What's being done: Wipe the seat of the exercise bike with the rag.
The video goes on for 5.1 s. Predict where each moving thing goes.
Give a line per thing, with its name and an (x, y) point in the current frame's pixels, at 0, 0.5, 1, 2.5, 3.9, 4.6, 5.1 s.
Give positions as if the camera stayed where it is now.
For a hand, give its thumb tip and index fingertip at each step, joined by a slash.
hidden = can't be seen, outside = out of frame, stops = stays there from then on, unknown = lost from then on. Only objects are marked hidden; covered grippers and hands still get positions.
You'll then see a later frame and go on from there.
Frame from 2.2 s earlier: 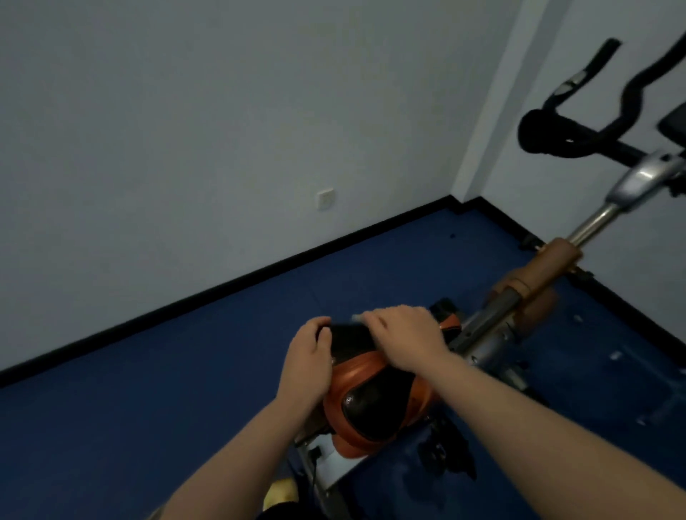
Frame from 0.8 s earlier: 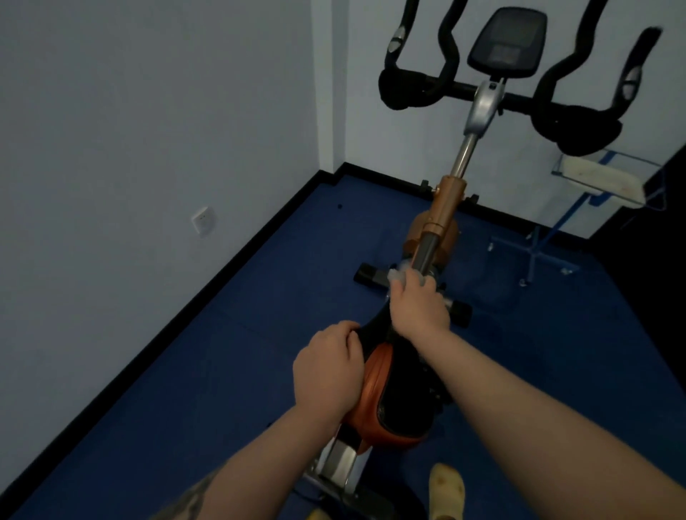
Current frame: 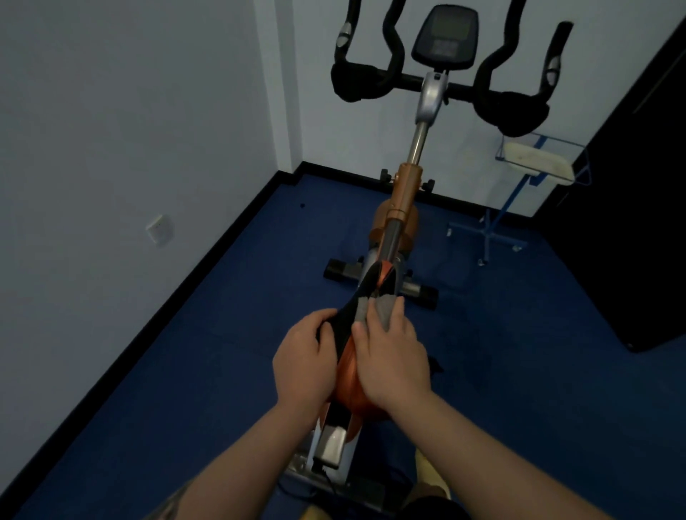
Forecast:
gray rag: (379, 310) (371, 332) (388, 318) (380, 313) (374, 256) (356, 286) (373, 307)
left hand: (324, 321)/(336, 307) (324, 324)/(336, 307) (323, 325)/(335, 308) (319, 327)/(332, 311) (307, 328)/(313, 314) (292, 358)/(297, 341) (293, 363)/(295, 344)
right hand: (356, 321)/(371, 295) (361, 355)/(372, 315) (384, 327)/(400, 304) (372, 323)/(395, 294) (365, 273)/(357, 275) (347, 309)/(321, 304) (379, 345)/(340, 313)

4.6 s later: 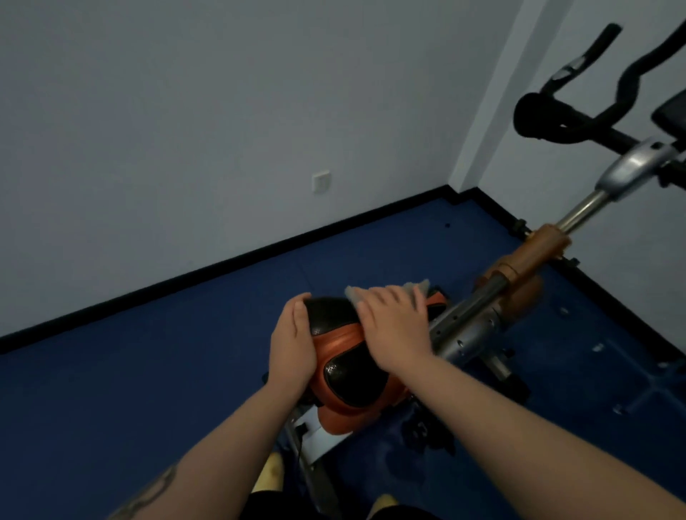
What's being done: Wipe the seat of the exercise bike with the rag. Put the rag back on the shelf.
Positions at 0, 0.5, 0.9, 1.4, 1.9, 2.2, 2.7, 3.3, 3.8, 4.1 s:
gray rag: (388, 291) (379, 310) (373, 320) (374, 326) (371, 335) (379, 331) (427, 282) (378, 379) outside outside
left hand: (297, 302)/(313, 296) (295, 306)/(310, 297) (303, 304)/(317, 288) (345, 288)/(364, 286) (342, 291)/(361, 293) (342, 293)/(360, 295) (341, 293)/(360, 292) (357, 358)/(392, 335) outside outside
right hand: (363, 300)/(353, 285) (356, 339)/(353, 296) (351, 331)/(378, 302) (360, 333)/(403, 322) (360, 343)/(403, 336) (364, 336)/(407, 333) (416, 288)/(423, 285) (399, 344)/(392, 328) outside/(534, 516) outside

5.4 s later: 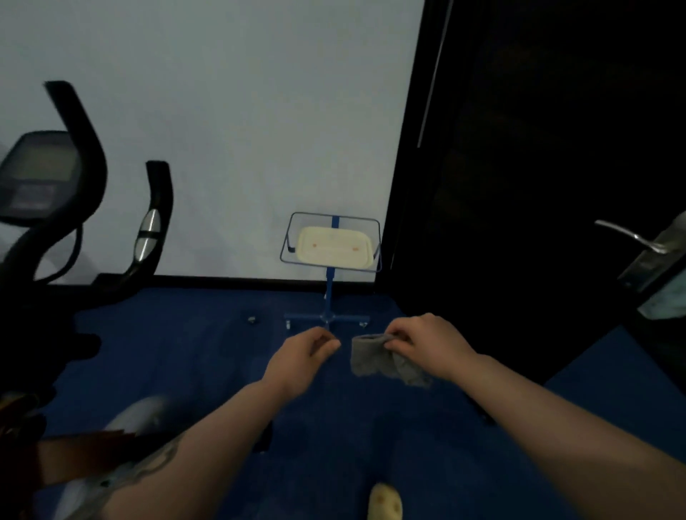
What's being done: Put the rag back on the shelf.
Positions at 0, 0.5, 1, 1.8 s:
gray rag: (384, 359) (385, 270) (352, 224) (335, 228)
left hand: (337, 342)/(338, 343) (344, 247)/(344, 252) (322, 215)/(322, 221) (316, 225)/(317, 230)
right hand: (385, 342)/(383, 339) (380, 257)/(382, 258) (352, 215)/(356, 220) (337, 230)/(342, 232)

